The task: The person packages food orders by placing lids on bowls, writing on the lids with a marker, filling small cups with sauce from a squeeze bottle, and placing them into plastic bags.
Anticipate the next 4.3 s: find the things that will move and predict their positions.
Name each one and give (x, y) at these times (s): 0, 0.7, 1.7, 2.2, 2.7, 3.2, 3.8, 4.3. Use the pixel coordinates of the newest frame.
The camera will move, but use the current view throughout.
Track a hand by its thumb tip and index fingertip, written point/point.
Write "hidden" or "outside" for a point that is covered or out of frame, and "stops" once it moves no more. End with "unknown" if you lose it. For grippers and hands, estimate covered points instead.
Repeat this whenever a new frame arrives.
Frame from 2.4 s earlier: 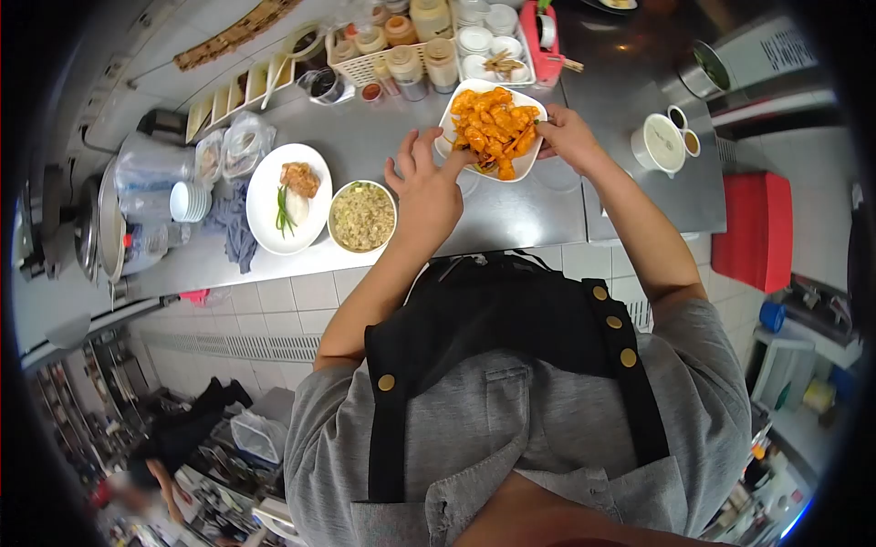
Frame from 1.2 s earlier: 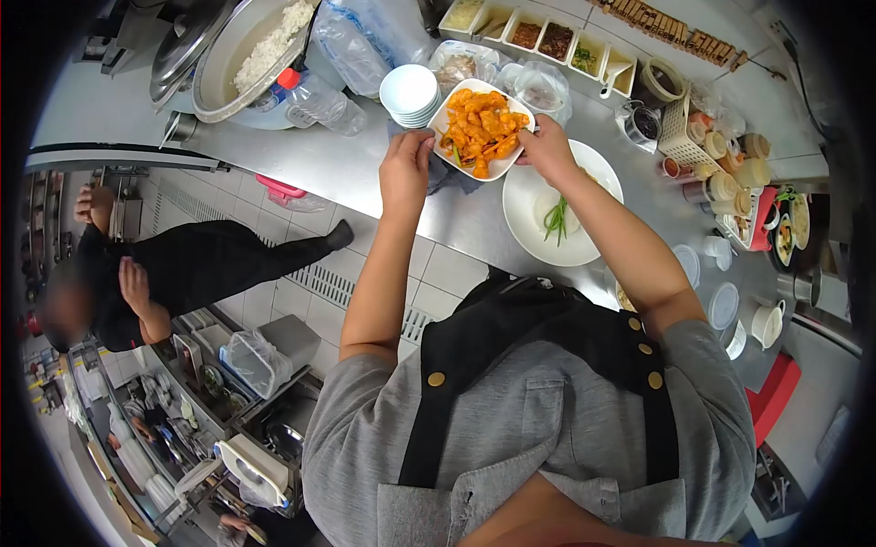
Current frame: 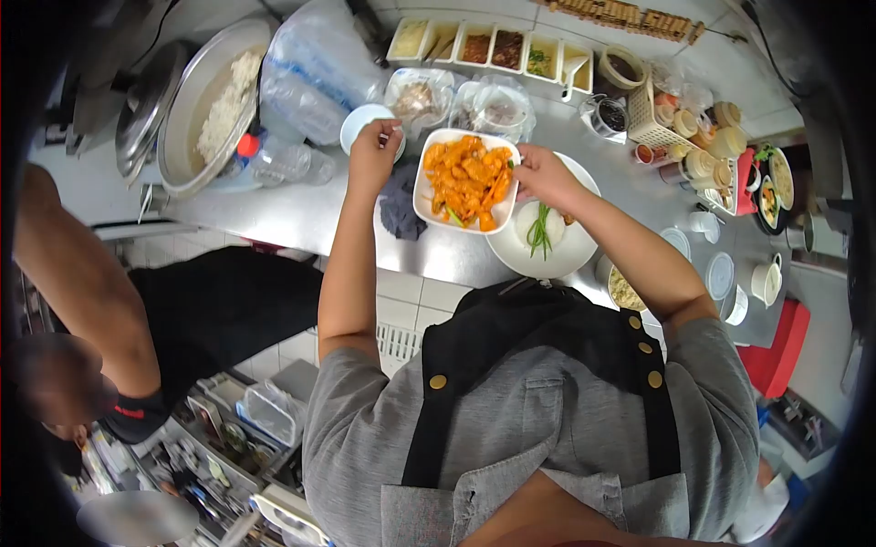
white square dish of orange glazed food: (467, 181) (564, 148) (574, 114) (625, 145) (688, 198) (742, 280) (754, 305) (751, 286)
small squeeze bottle with yellow cap: (667, 155) (667, 155) (667, 155) (667, 155) (667, 155) (667, 155) (663, 154) (739, 208)
left hand: (399, 133)/(397, 122) (489, 52)/(488, 52) (588, 78)/(583, 73) (650, 137)/(652, 129) (323, 279)/(294, 274) (433, 174)/(418, 171) (680, 173)/(675, 153) (750, 234)/(760, 217)
right hand: (511, 171)/(499, 160) (606, 166)/(601, 156) (607, 133)/(606, 130) (652, 161)/(646, 157) (718, 224)/(711, 211) (755, 311)/(753, 300) (759, 333)/(758, 323) (760, 310)/(757, 301)

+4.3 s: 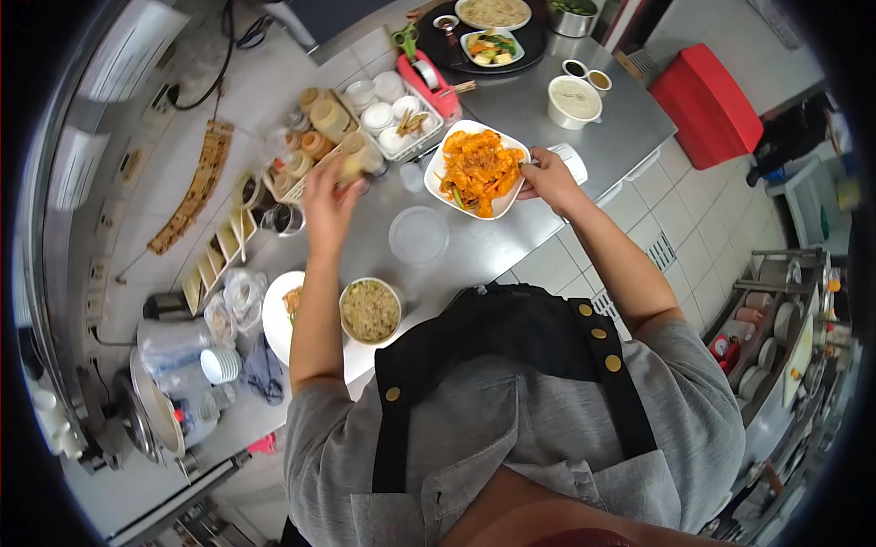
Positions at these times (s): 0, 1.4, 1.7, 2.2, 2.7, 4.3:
white square dish of orange glazed food: (478, 170) (413, 195) (420, 184) (482, 122) (567, 23) (539, 37)
small squeeze bottle with yellow cap: (350, 167) (350, 205) stops
left hand: (356, 182)/(342, 159) (350, 212)/(328, 198) (438, 241)/(437, 231) (478, 193)/(476, 190) (515, 128)/(511, 126) (446, 89)/(431, 87)
right hand: (520, 168)/(516, 162) (466, 181)/(465, 176) (472, 175)/(471, 171) (515, 124)/(510, 123) (584, 35)/(580, 37) (566, 44)/(571, 36)

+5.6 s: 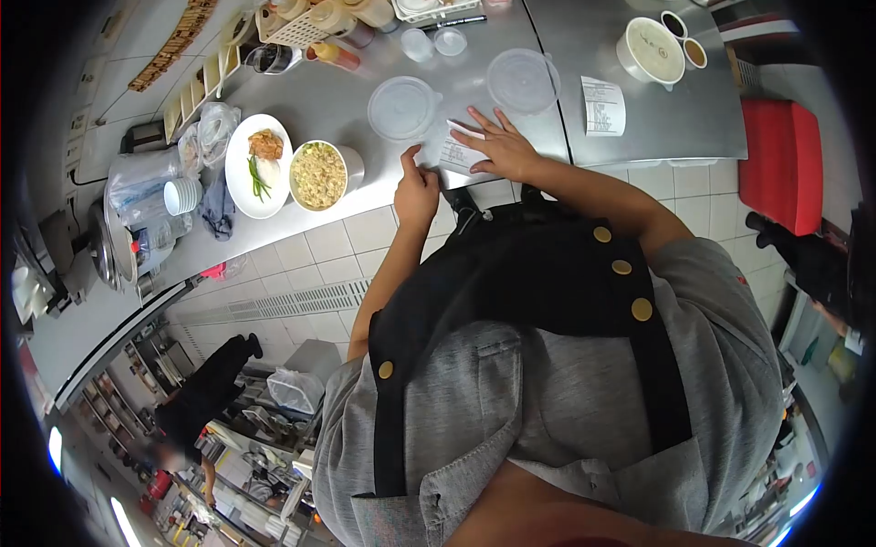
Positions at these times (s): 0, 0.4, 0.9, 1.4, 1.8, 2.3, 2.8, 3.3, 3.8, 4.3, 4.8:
white paper order slip: (463, 148) (464, 147) (464, 150) outside hidden hidden hidden hidden hidden hidden hidden
clear round plastic lid: (523, 81) (523, 81) (523, 81) (523, 81) (523, 81) (531, 86) (362, 130) (288, 178) (290, 174) (291, 163) (319, 169)
left hand: (433, 175)/(417, 148) (463, 193)/(469, 162) (418, 162)/(409, 137) (284, 24)/(241, 7) unknown
right hand: (476, 171)/(452, 134) (477, 175)/(451, 134) (480, 174)/(451, 135) (489, 109)/(485, 63) (560, 72)/(567, 50) (553, 58)/(559, 52) (342, 100)/(343, 92) (405, 223)/(399, 227) (353, 177)/(358, 171) (422, 179)/(422, 174) (337, 174)/(345, 162)

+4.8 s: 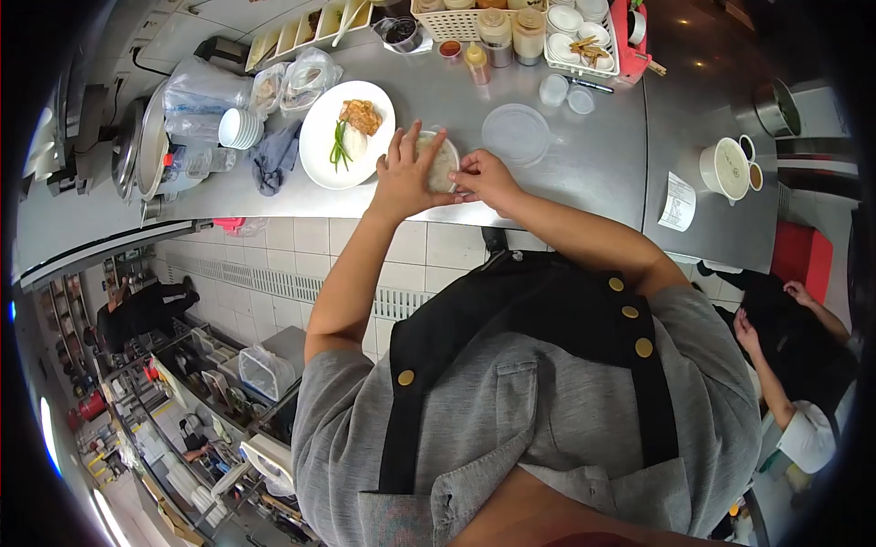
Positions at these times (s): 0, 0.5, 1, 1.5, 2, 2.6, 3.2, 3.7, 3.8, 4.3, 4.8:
clear round plastic lid: (430, 164) (432, 160) (437, 174) (450, 176) (455, 174) (458, 174) (460, 170) (459, 173) (459, 174) (446, 186) (448, 185)
paper bowl of fried rice: (428, 168) (431, 163) (436, 175) (450, 176) (455, 174) (457, 176) (459, 172) (458, 175) (458, 176) (445, 187) (447, 186)
left hand: (460, 204)/(446, 136) (458, 184)/(438, 129) (418, 140)/(420, 139) (431, 139)/(432, 136) (430, 137)/(439, 141) (439, 138)/(438, 136) (422, 155)/(423, 152) (425, 146)/(428, 143) (425, 146)/(428, 145) (418, 151)/(424, 154) (435, 149)/(438, 144)
right hand: (451, 176)/(459, 168) (452, 172)/(462, 164) (440, 136)/(444, 133) (451, 131)/(456, 129) (473, 139)/(475, 142) (463, 144)/(464, 137) (470, 138)/(466, 127) (462, 140)/(455, 136) (461, 139)/(455, 135) (455, 154)/(454, 143) (458, 156)/(461, 146)

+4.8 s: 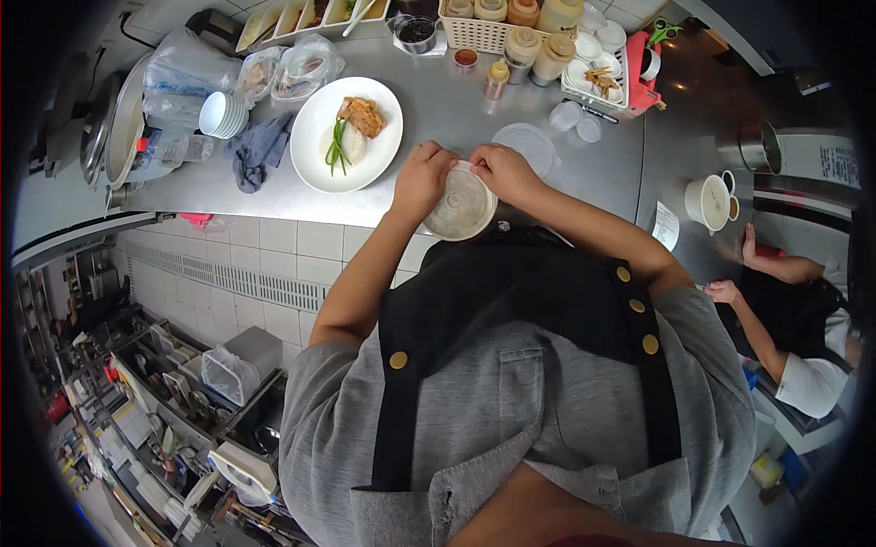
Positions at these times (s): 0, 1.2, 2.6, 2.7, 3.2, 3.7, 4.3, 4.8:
clear round plastic lid: (457, 201) (458, 198) (461, 188) (458, 187) (459, 186) (460, 183) (455, 173) (448, 166)
paper bowl of fried rice: (457, 202) (458, 199) (461, 189) (458, 189) (459, 188) (460, 184) (455, 174) (448, 167)
left hand: (454, 164)/(456, 160) (449, 161)/(452, 158) (434, 163)/(435, 153) (442, 166)/(440, 145) (476, 189)/(459, 143) (433, 154)/(428, 156) (432, 145)/(423, 134) (534, 136)/(526, 104)
right hand: (474, 174)/(477, 164) (476, 172)/(476, 166) (484, 166)/(484, 160) (475, 160)/(474, 155) (464, 154)/(467, 147) (442, 148)/(441, 145) (450, 134)/(449, 133) (604, 115)/(604, 104)

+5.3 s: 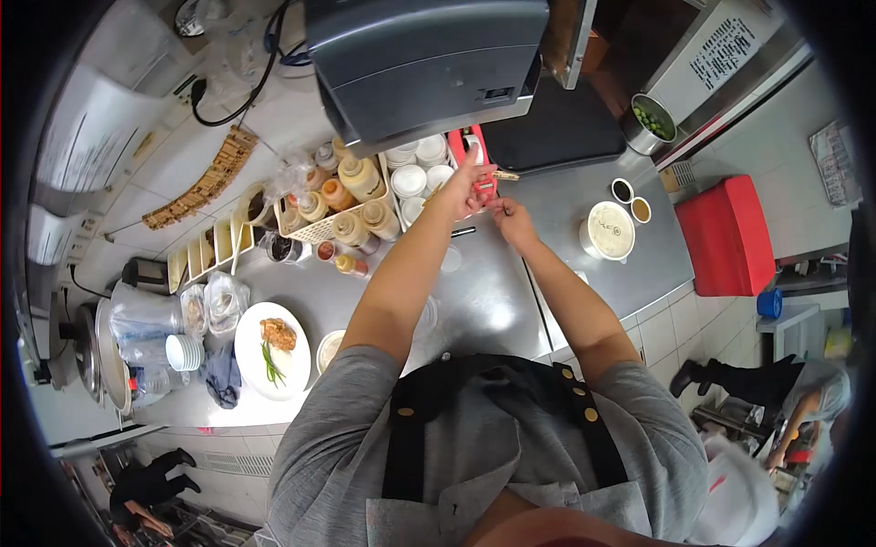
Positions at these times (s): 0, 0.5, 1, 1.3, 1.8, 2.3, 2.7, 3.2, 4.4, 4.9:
left hand: (475, 146)/(498, 171) (507, 276)/(539, 304) (486, 327)/(496, 337) (367, 401)/(357, 394) (347, 404)/(338, 407) (344, 390)/(327, 394) (342, 394)/(329, 380) (325, 353)/(312, 357) (235, 331)/(235, 327) (253, 390)/(259, 386)
right hand: (496, 211)/(491, 205) (495, 171)/(483, 200) (486, 209)/(490, 201) (399, 263)/(402, 263) (349, 317)/(351, 315) (354, 328)/(353, 323) (349, 331)/(340, 342) (338, 333)/(337, 327) (277, 304)/(271, 298) (274, 307)/(268, 300)

